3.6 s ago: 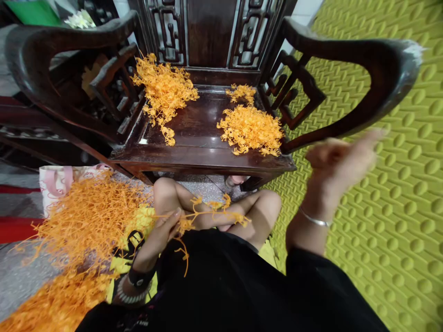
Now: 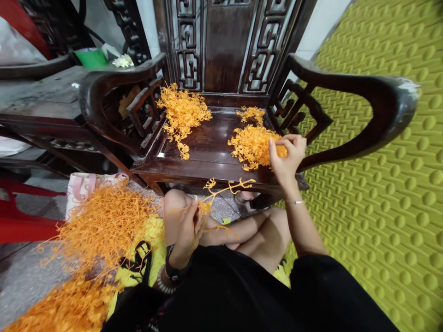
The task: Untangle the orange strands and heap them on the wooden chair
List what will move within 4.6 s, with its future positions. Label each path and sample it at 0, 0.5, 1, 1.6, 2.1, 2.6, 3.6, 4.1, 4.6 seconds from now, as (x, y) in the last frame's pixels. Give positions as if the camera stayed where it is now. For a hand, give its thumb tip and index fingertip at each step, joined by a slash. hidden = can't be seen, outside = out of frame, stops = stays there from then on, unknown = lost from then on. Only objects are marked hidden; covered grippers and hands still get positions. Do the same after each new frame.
orange branched plastic strand: (211, 198) (219, 206) (231, 239) (254, 251) (222, 212) (225, 211) (201, 212) (197, 214) (198, 214)
right hand: (269, 144)/(272, 150) (205, 211)/(199, 209) (311, 190)/(277, 221) (421, 226)/(342, 252) (256, 184)/(243, 190) (241, 242)/(222, 204) (202, 222)/(207, 203) (203, 212)/(200, 213) (212, 199)/(213, 202)

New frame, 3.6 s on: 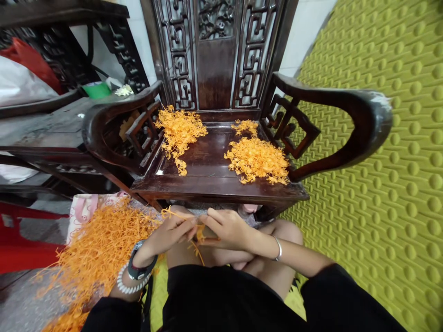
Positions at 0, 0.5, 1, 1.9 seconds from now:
orange branched plastic strand: (196, 231) (193, 233) (194, 233) (135, 202)
left hand: (198, 216)/(189, 237) (193, 209)/(185, 227) (195, 214)/(185, 228) (132, 218)/(126, 238)
right hand: (197, 242)/(203, 220) (199, 230)/(196, 231) (206, 216)/(207, 219) (281, 186)/(288, 198)

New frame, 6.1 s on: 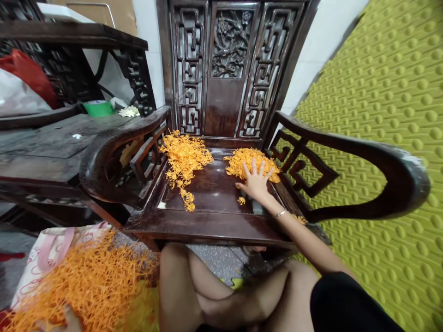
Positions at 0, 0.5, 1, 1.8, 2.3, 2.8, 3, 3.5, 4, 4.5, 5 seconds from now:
right hand: (236, 182)/(244, 162) (240, 183)/(237, 172) (270, 216)/(273, 196) (244, 180)/(254, 165) (280, 195)/(269, 188) (276, 196)/(270, 190) (280, 203)/(272, 194) (291, 219)/(281, 209) (294, 216)/(280, 210) (298, 220)/(284, 216) (289, 220)/(284, 218)

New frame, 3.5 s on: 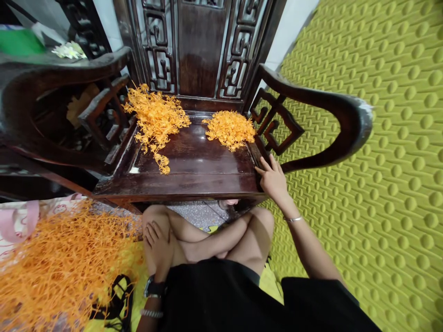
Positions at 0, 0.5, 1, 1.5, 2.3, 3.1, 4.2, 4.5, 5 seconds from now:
orange strand with florets: hidden hidden hidden hidden hidden (160, 159) (160, 159) (156, 155) (161, 149)
left hand: (168, 230)/(152, 222) (169, 231)/(152, 223) (169, 230)/(152, 223) (169, 230)/(153, 222) (169, 230)/(152, 222) (167, 229)/(154, 220) (146, 184)/(152, 179) (154, 165)/(155, 158) (158, 141)/(160, 140)
right hand: (262, 175)/(255, 167) (266, 172)/(254, 168) (268, 175)/(257, 173) (261, 175)/(257, 174) (258, 169)/(260, 174) (172, 161)/(174, 163) (169, 163)/(167, 161) (162, 157)/(166, 158) (159, 157)/(158, 151)

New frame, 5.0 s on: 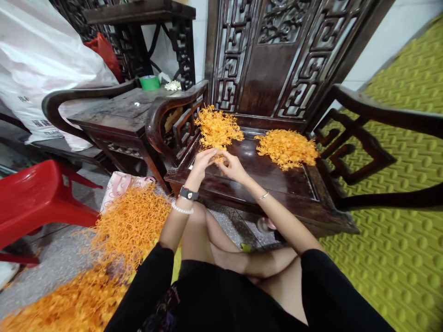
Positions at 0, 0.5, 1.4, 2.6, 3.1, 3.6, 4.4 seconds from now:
orange strand with florets: (217, 157) (226, 147) (247, 174) (290, 229) (280, 247) (269, 266) (286, 277)
left hand: (216, 151)/(218, 150) (224, 137)/(229, 140) (238, 152)/(245, 155) (235, 135)/(233, 138) (239, 135)/(238, 134) (253, 160)/(241, 150) (289, 244)/(284, 250)
right hand: (215, 162)/(214, 158) (228, 168)/(229, 161) (252, 187)/(258, 200) (305, 283)/(306, 304) unknown

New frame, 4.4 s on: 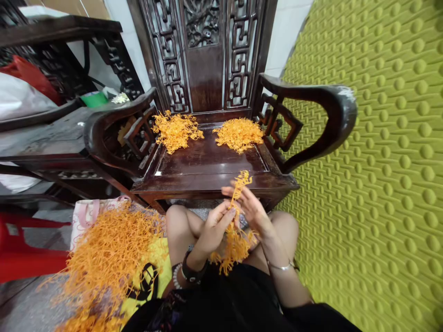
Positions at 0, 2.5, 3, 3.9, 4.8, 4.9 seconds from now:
orange strand with florets: (234, 235) hidden (224, 218) (228, 238) (220, 244) (219, 253)
right hand: (252, 213)/(233, 187) (326, 133)/(309, 154) (241, 169)/(236, 179) unknown

